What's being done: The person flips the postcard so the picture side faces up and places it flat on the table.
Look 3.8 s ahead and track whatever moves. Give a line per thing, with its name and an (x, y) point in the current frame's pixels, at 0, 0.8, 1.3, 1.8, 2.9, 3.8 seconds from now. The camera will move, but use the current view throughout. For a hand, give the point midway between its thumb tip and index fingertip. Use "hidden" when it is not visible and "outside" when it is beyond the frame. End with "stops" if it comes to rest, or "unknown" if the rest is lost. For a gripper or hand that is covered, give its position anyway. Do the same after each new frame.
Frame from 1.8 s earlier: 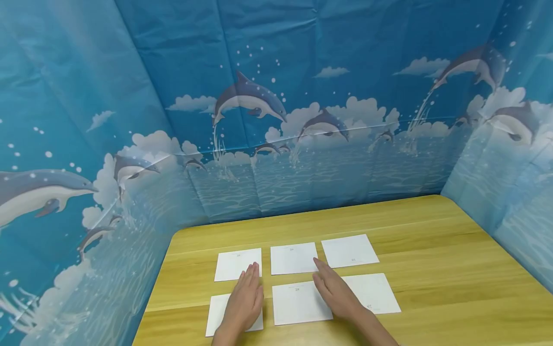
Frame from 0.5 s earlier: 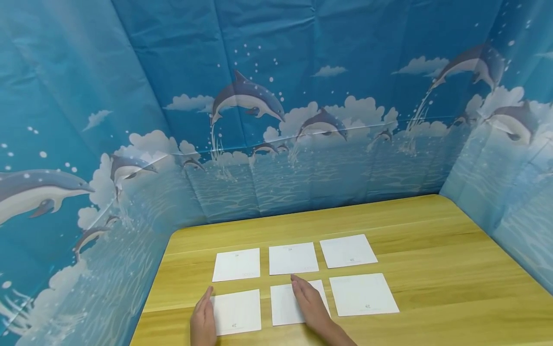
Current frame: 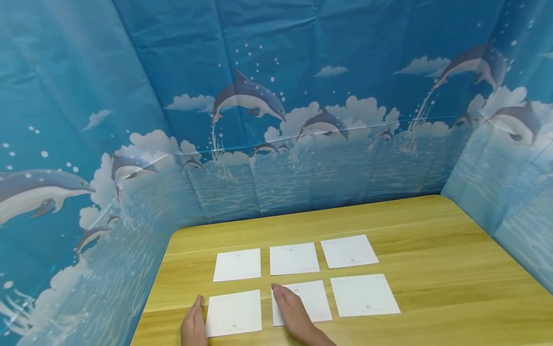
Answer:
left hand: (205, 300) (207, 302) (212, 301) (214, 300) (219, 304) (218, 303)

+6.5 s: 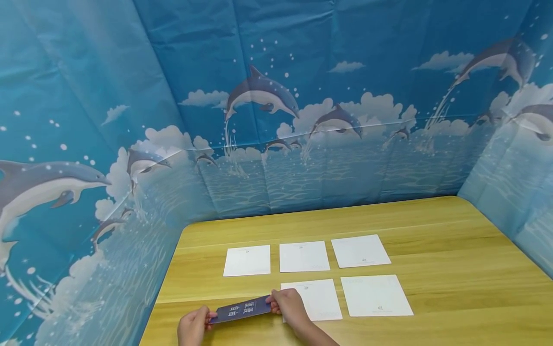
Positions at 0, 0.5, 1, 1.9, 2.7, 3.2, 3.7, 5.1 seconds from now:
left hand: (218, 313) (223, 313) (224, 310) (225, 312) (228, 315) (228, 313) (230, 312) (268, 293)
right hand: (277, 297) (277, 305) (276, 301) (273, 302) (273, 303) (272, 307) (272, 307) (297, 290)

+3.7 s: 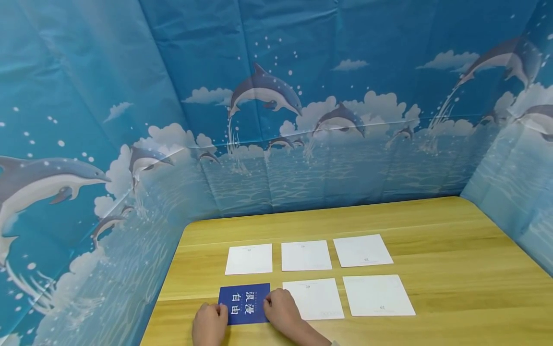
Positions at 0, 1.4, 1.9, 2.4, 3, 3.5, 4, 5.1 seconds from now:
left hand: (231, 311) (269, 292) (284, 292) (290, 292) (290, 295) (293, 295) (293, 299) (288, 292)
right hand: (274, 306) (299, 289) (313, 286) (332, 281) (343, 291) (343, 291) (343, 289) (342, 285)

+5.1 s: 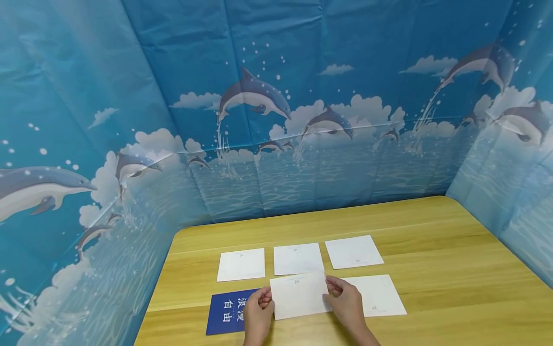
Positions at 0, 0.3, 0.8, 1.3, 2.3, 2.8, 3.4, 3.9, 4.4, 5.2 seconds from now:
blue and white postcard with two characters: (301, 295) (301, 295) (300, 296) (300, 297) (302, 298) (302, 300) (303, 304) (304, 309) (304, 304) (302, 300)
left hand: (280, 296) (281, 295) (280, 293) (282, 294) (282, 296) (281, 298) (282, 305) (283, 309) (287, 313) (287, 313)
right hand: (334, 287) (336, 286) (334, 285) (333, 288) (335, 291) (339, 293) (341, 298) (343, 306) (337, 304) (334, 301)

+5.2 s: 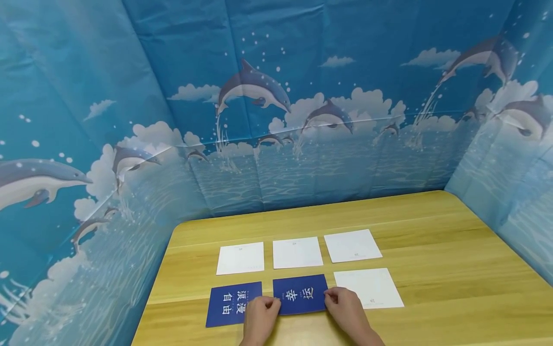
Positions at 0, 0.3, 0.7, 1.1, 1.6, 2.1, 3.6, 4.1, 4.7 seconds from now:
left hand: (286, 307) (284, 307) (286, 307) (288, 307) (307, 291) (328, 282) (346, 287) stops
right hand: (333, 295) (333, 298) (333, 298) (332, 298) (333, 292) (359, 284) (404, 281) (402, 282) (403, 289)

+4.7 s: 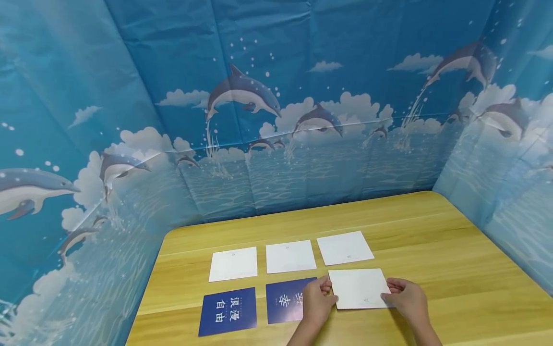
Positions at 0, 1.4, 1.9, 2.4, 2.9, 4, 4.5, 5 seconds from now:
green and white postcard: (359, 288) (363, 287) (364, 286) (364, 287) (365, 288) (367, 294) (368, 299) (364, 295)
left hand: (342, 288) (342, 282) (346, 281) (347, 280) (347, 282) (347, 292) (348, 300) (348, 302)
right hand: (395, 290) (397, 282) (400, 279) (402, 281) (404, 283) (409, 290) (410, 298) (404, 294)

